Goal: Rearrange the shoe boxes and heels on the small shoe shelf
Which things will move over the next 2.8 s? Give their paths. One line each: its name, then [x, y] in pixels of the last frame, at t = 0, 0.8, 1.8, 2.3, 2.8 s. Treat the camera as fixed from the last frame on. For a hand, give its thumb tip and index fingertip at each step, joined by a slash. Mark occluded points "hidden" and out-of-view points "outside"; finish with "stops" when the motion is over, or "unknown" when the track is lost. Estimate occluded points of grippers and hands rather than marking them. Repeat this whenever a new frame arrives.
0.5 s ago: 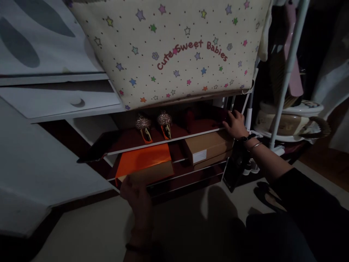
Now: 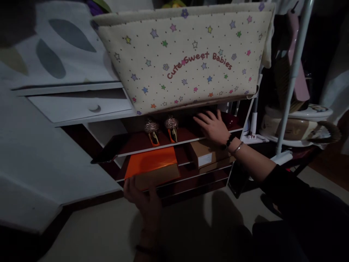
glittery gold high heel: [152, 132] [152, 132] [149, 144] [159, 137] [159, 137]
glittery gold high heel: [172, 128] [183, 129] [194, 127] stops
left hand: [151, 182]/[134, 175] [146, 185]/[129, 179] [144, 188]/[128, 181] [152, 185]/[139, 178] [183, 182]/[174, 174]
right hand: [202, 127]/[194, 118] [190, 130]/[184, 117] [157, 139]/[142, 135] [186, 171]/[172, 161] [228, 159]/[227, 158]

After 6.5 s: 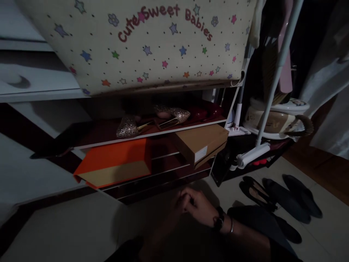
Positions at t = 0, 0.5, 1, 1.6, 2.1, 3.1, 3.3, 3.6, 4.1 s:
right hand: [184, 203]/[180, 202] [185, 211]/[180, 212] [182, 212]/[178, 214] [180, 208]/[180, 210] [179, 163]/[185, 176] [215, 140]/[207, 170] [212, 142]/[207, 171] [179, 177]/[195, 180] [225, 143]/[223, 144]

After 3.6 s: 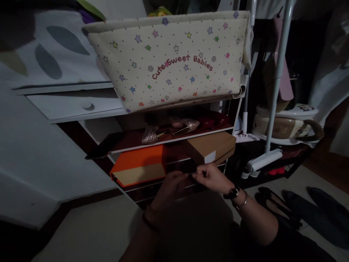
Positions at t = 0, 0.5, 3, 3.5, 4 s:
brown cardboard shoe box: [212, 148] [211, 149] [215, 184] [205, 157] [203, 152]
left hand: [190, 173]/[180, 183] [198, 172]/[200, 174] [202, 192]/[187, 172] [188, 172]/[183, 161] [184, 159]/[182, 153]
right hand: [191, 175]/[205, 179] [231, 147]/[230, 148] [244, 199]/[239, 189] [212, 177]/[212, 171] [220, 156]/[223, 146]

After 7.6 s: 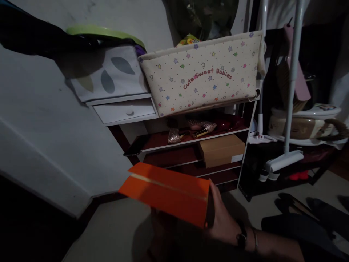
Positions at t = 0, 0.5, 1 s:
orange shoe box: [168, 194] [177, 186] [173, 170]
left hand: [181, 195]/[186, 194] [166, 193]/[158, 186] [152, 175]/[156, 173]
right hand: [198, 230]/[209, 180] [202, 193]/[200, 187] unknown

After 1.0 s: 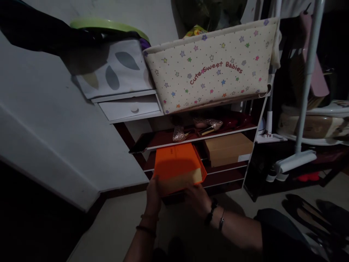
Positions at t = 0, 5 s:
orange shoe box: [178, 169] [186, 148]
glittery gold high heel: [179, 134] [181, 126]
glittery gold high heel: [209, 126] [194, 124]
left hand: [157, 174]/[161, 171] [190, 134]/[178, 125]

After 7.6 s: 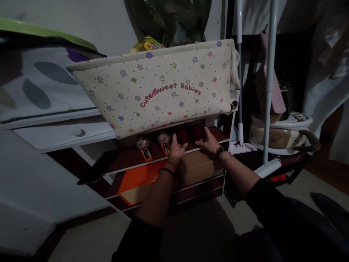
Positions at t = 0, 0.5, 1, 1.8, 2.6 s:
right hand: [195, 143]/[200, 127] [193, 142]/[196, 128] [194, 144]/[201, 127] [182, 193]/[183, 192] [182, 192]/[184, 168]

